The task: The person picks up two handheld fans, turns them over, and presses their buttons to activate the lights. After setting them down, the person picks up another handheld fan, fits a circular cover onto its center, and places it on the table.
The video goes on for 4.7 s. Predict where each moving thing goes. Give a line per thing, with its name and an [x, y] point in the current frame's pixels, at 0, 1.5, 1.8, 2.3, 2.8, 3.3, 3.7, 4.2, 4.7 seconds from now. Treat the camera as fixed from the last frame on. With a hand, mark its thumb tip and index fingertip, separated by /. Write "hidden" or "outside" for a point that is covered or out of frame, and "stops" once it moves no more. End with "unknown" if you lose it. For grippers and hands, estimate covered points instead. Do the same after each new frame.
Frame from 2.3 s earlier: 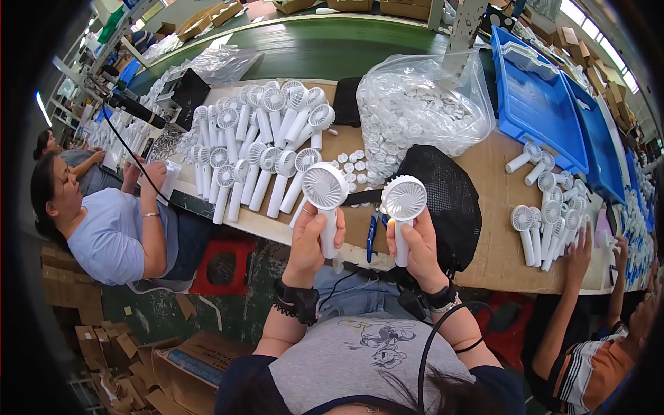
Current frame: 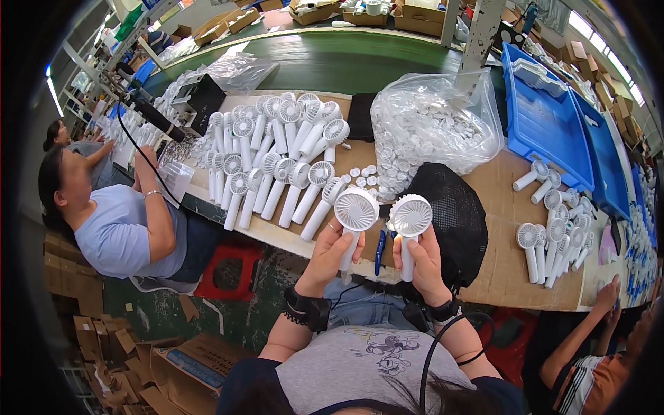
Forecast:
white handheld fan: [353, 226] [356, 221] [362, 219] [377, 214] [367, 196] [350, 158] [352, 154] [354, 164] [354, 164]
white handheld fan: [409, 231] [405, 228] [407, 224] [395, 213] [378, 202] [363, 161] [363, 162] [368, 165] [368, 165]
white handheld fan: [529, 249] [529, 249] [529, 249] [529, 249] [529, 249] [529, 249] [529, 249] [525, 243] [467, 235]
white handheld fan: [539, 250] [539, 250] [539, 250] [539, 250] [539, 250] [539, 250] [539, 250] [547, 240] [498, 236]
left hand: [351, 235]/[359, 215] [356, 234]/[364, 215] [363, 235]/[369, 215] [387, 251]/[371, 205] [376, 233]/[357, 185] [358, 187]/[338, 147] [361, 186]/[345, 146] [354, 191]/[347, 159] [436, 247]/[447, 219]
right hand: [409, 240]/[407, 218] [405, 243]/[402, 219] [403, 241]/[405, 212] [387, 250]/[411, 199] [381, 259]/[395, 203] [426, 273]/[420, 246] [542, 252]/[549, 246] [516, 254]/[527, 250] [497, 254]/[476, 258]

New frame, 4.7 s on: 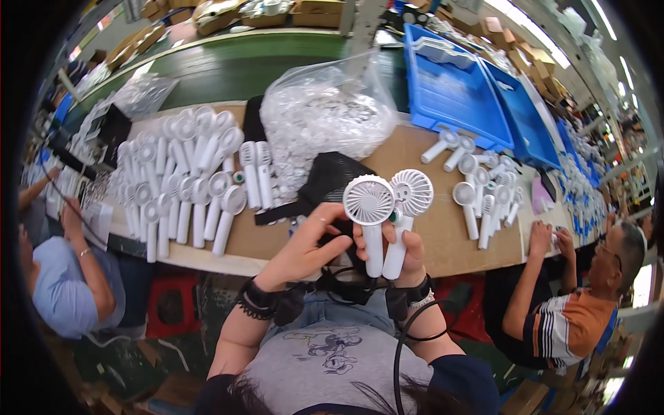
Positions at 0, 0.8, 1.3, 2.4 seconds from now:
white handheld fan: [371, 218] [269, 210] [287, 215] [284, 219]
white handheld fan: [406, 213] [338, 208] [333, 207] [330, 210]
left hand: [342, 237]/[347, 207] [272, 217]/[269, 197] [290, 229]/[279, 198] [288, 231]/[276, 199]
right hand: [408, 231]/[387, 239] [330, 227]/[321, 217] stops

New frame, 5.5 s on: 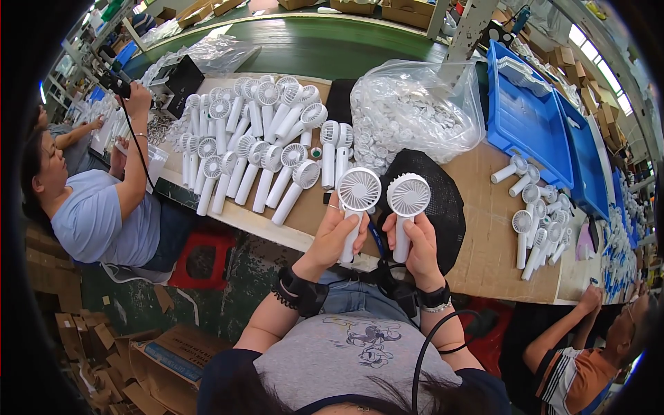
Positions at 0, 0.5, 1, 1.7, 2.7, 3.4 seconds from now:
white handheld fan: [406, 212] [406, 213] [423, 220] [424, 224] [412, 222] [412, 222]
right hand: [409, 220]/[394, 213] [411, 222]/[394, 215] [433, 228]/[403, 202] [435, 234]/[402, 208] [422, 232]/[395, 208] [420, 231]/[394, 209]

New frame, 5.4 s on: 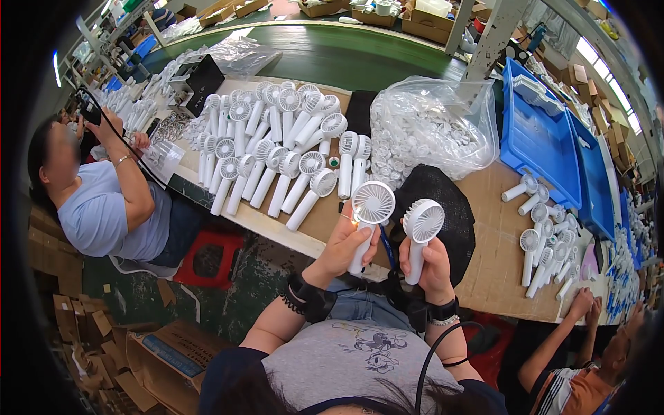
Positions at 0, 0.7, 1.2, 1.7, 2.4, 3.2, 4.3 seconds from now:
white handheld fan: [367, 221] [367, 222] [367, 222] [370, 223] [371, 222] [351, 211] [338, 67]
white handheld fan: hidden [420, 236] [420, 236] [420, 232] [419, 229] [359, 211] [348, 70]
left hand: [369, 229]/[367, 195] [369, 230]/[365, 196] [369, 230]/[365, 196] [372, 233]/[369, 199] [372, 232]/[367, 197] [374, 232]/[336, 186] [343, 84]/[323, 59]

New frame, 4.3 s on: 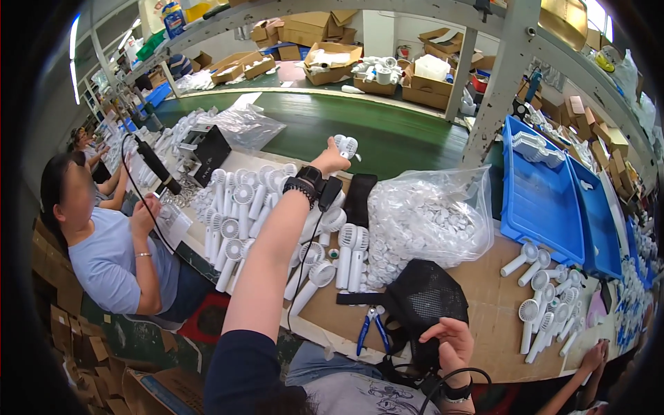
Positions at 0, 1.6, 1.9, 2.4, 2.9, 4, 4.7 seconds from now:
white handheld fan: [340, 146] [339, 168] stops
white handheld fan: [350, 149] [355, 172] stops
white handheld fan: [527, 323] [527, 323] [537, 299] [507, 312] [396, 298] [386, 313] [382, 315]
white handheld fan: [538, 287] [538, 287] [549, 298] [508, 331] [453, 328] [436, 326] [434, 328]
left hand: [345, 165]/[326, 137] [325, 192]/[341, 157] [329, 241]/[351, 202] [425, 326]/[446, 301] [392, 298]/[401, 285] [374, 319]/[383, 304] [375, 316]/[384, 300]
right hand: [443, 344]/[444, 316] [517, 327]/[529, 319] [528, 306]/[537, 300] [481, 332]/[492, 317] [427, 329]/[433, 312] [427, 332]/[424, 307] [430, 334]/[428, 309]

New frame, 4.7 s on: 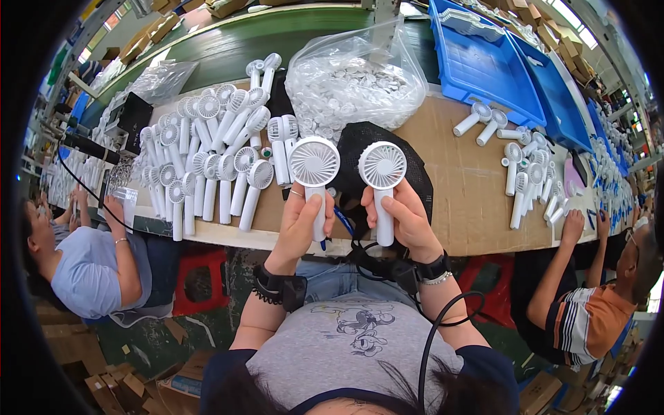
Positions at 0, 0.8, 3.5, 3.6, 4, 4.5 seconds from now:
white handheld fan: [315, 182] [315, 184] hidden hidden [290, 185] [262, 183]

